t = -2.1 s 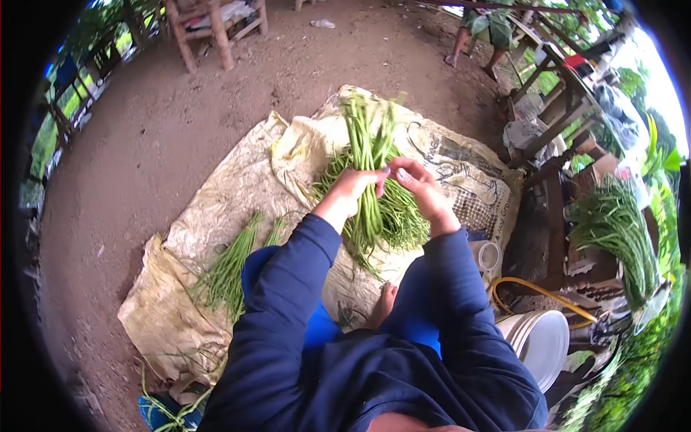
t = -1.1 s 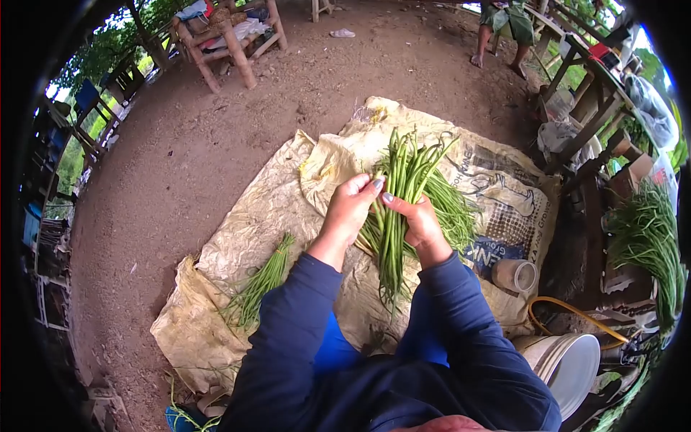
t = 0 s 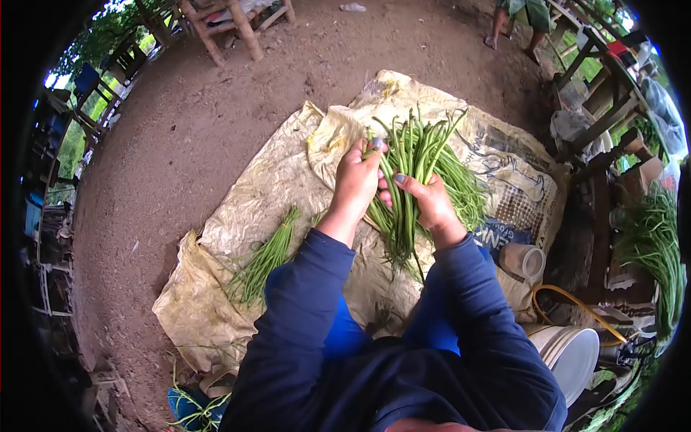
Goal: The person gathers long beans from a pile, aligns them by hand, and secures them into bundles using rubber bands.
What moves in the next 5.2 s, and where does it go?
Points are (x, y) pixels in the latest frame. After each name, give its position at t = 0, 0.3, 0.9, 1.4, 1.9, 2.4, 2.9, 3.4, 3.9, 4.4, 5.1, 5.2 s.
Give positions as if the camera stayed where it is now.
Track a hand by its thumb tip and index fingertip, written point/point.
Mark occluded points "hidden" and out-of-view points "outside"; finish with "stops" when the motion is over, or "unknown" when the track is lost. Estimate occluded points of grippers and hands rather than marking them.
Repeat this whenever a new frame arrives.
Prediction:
bunch of long green beans: (405, 189) (401, 189) (397, 188) (401, 181) (406, 197) (400, 197) (402, 202) (394, 202) (392, 203) (384, 195) (384, 204) (381, 203)
single long bean: hidden hidden hidden hidden hidden hidden hidden hidden hidden (433, 149) (414, 168) (419, 164)
left hand: (380, 142)/(384, 151) (375, 135)/(377, 141) (384, 146)/(382, 149) (345, 129)/(358, 136) (405, 160)/(400, 167) (393, 146)/(398, 152) (401, 151)/(402, 147) (388, 145)/(390, 151) (397, 148)/(395, 153) (385, 139)/(385, 148) (398, 156)/(396, 163) (395, 156)/(394, 165)
right hand: (399, 177)/(390, 167) (396, 184)/(393, 178) (396, 182)/(396, 180) (407, 176)/(403, 173) (400, 182)/(397, 176) (407, 174)/(400, 175) (422, 159)/(410, 165) (412, 165)/(403, 167) (405, 174)/(405, 176) (411, 173)/(407, 179) (401, 184)/(397, 199) (403, 182)/(398, 197)

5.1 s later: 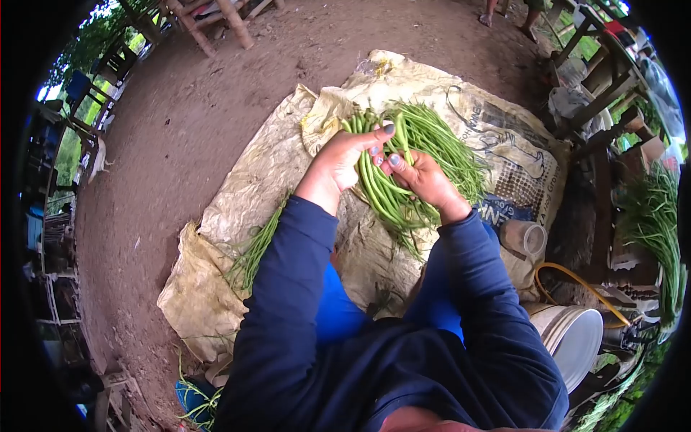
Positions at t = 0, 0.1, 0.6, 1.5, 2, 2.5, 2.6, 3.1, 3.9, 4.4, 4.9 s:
bunch of long green beans: (374, 178) (372, 178) (365, 165) (352, 178) (350, 188) (374, 205) (375, 198) (431, 201) (443, 237) (383, 207) (434, 173)
single long bean: (404, 140) (408, 136) (403, 135) (439, 113) hidden hidden hidden hidden hidden hidden hidden
left hand: (385, 128)/(384, 136) (383, 128)/(383, 138) (368, 116)/(366, 121) (349, 122)/(358, 136) (384, 161)/(375, 175) (403, 160)/(401, 155) (396, 146)/(395, 152) (455, 194)/(463, 191) (483, 208)/(469, 213) (416, 164)/(417, 158) (505, 112)/(490, 95)
right hand: (391, 157)/(388, 173) (392, 155)/(389, 171) (394, 150)/(398, 161) (441, 126)/(435, 131) (366, 60)/(355, 35) (325, 144)/(331, 122) (391, 107)/(377, 88) (411, 236)/(423, 189) (547, 387)/(552, 383) outside (598, 304)/(603, 290)

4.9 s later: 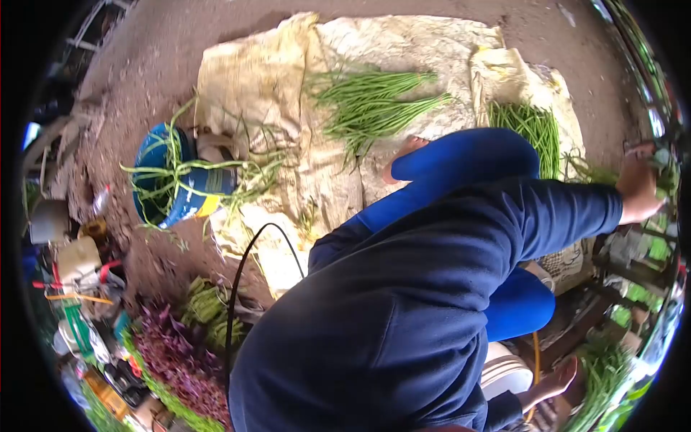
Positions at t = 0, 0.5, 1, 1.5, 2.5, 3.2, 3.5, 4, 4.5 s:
bunch of long green beans: (605, 175) (646, 180) (520, 101) (517, 123) (489, 117) (467, 140) (480, 152) (478, 144) (504, 217)
yellow rubber band: hidden hidden hidden hidden hidden hidden hidden (548, 230) (582, 215)
left hand: (657, 193)/(656, 181) (625, 189)/(627, 174) (616, 144)/(604, 142) (604, 219)/(595, 214) (569, 215)/(562, 212) (518, 245)/(518, 239) (483, 255)/(503, 253) (563, 211)/(557, 207) (585, 207)/(566, 225)
right hand: (567, 363)/(575, 358) (594, 298)/(599, 289) (525, 408)/(530, 407) (546, 301)/(545, 300) (538, 274)/(539, 271) (546, 245)/(581, 226) (495, 278)/(523, 257) (544, 259)/(538, 248) (599, 214)/(606, 200)

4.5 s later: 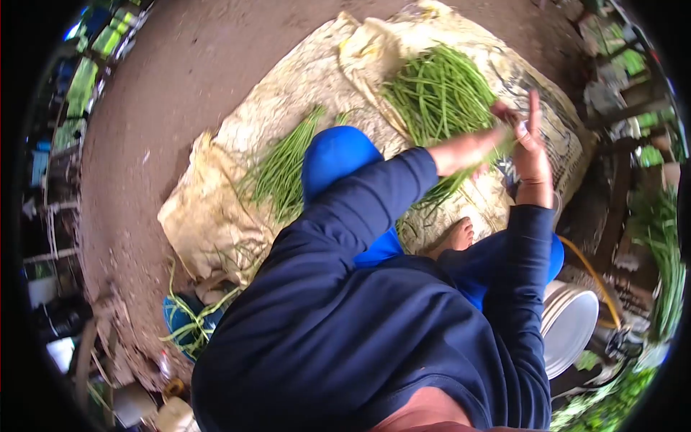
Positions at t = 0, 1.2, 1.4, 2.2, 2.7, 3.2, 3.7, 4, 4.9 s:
bunch of long green beans: (466, 173) (501, 143) (497, 172) (317, 42) (305, 95) (296, 145) stops
yellow rubber band: (507, 135) (486, 110) (491, 122) (342, 15) hidden hidden hidden hidden hidden
left hand: (502, 128)/(502, 156) (490, 125)/(488, 121) (483, 115)/(494, 141) (350, 58)/(346, 40) (428, 35)/(421, 19) (443, 46)/(436, 30) (447, 44)/(443, 34) (452, 41)/(451, 36) (482, 65)/(479, 66)
right hand: (521, 122)/(527, 92) (517, 126)/(513, 106) (522, 134)/(502, 113) (492, 17)/(484, 8) (464, 108)/(464, 100) (437, 101)/(458, 73) (463, 90)/(471, 89) (485, 90)/(481, 84) (487, 99)/(492, 78)

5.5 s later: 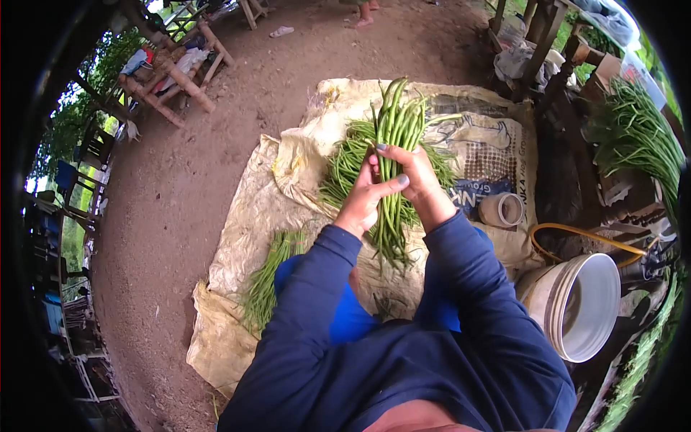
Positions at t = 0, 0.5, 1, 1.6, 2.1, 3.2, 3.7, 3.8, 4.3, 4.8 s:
bunch of long green beans: (394, 167) (387, 162) (393, 161) (391, 161) (386, 167) (383, 176) (385, 178) stops
left hand: (398, 178)/(392, 153) (353, 137)/(351, 128) (356, 141)/(347, 128) (361, 142)/(362, 141) (317, 132)/(333, 138) (357, 143)/(360, 138) (347, 138)/(360, 142) (342, 135)/(355, 134) (362, 143)/(365, 142) (354, 139)/(367, 145)
right hand: (384, 150)/(380, 142) (375, 159)/(373, 148) (379, 163)/(378, 152) (378, 163)/(377, 154) (375, 172)/(377, 163) (390, 149)/(388, 156) (388, 152)/(385, 155) (389, 149)/(384, 150) (384, 159)/(382, 159) (388, 156)/(391, 154)

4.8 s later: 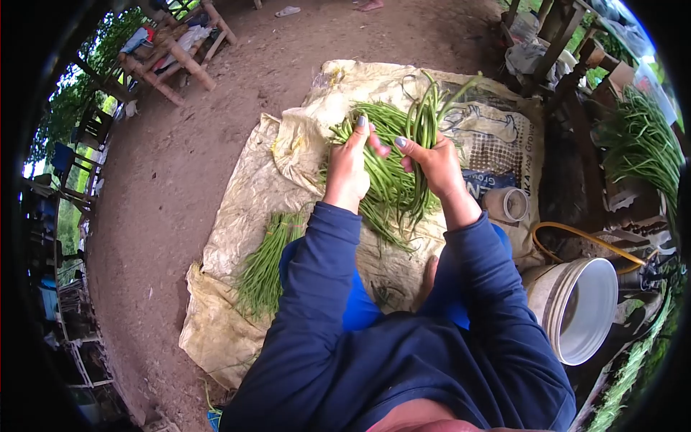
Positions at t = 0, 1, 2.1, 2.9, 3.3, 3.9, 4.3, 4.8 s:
bunch of long green beans: (394, 167) (397, 173) (374, 170) (381, 169) (376, 171) (378, 176) (372, 187) (301, 206)
single long bean: hidden hidden (417, 126) (413, 126) (404, 128) (408, 128) (394, 133) (435, 71)
left hand: (365, 120)/(378, 127) (397, 135)/(399, 138) (364, 120)/(366, 120) (368, 121)/(376, 130) (372, 121)/(378, 118) (380, 131)/(387, 133) (374, 144)/(384, 143) (295, 162)/(300, 180)
right hand: (400, 140)/(403, 138) (415, 123)/(406, 128) (392, 142)/(387, 144) (392, 141)/(390, 140) (390, 146)/(385, 143) (395, 139)/(389, 157) (386, 144)/(382, 167) (414, 62)/(413, 94)

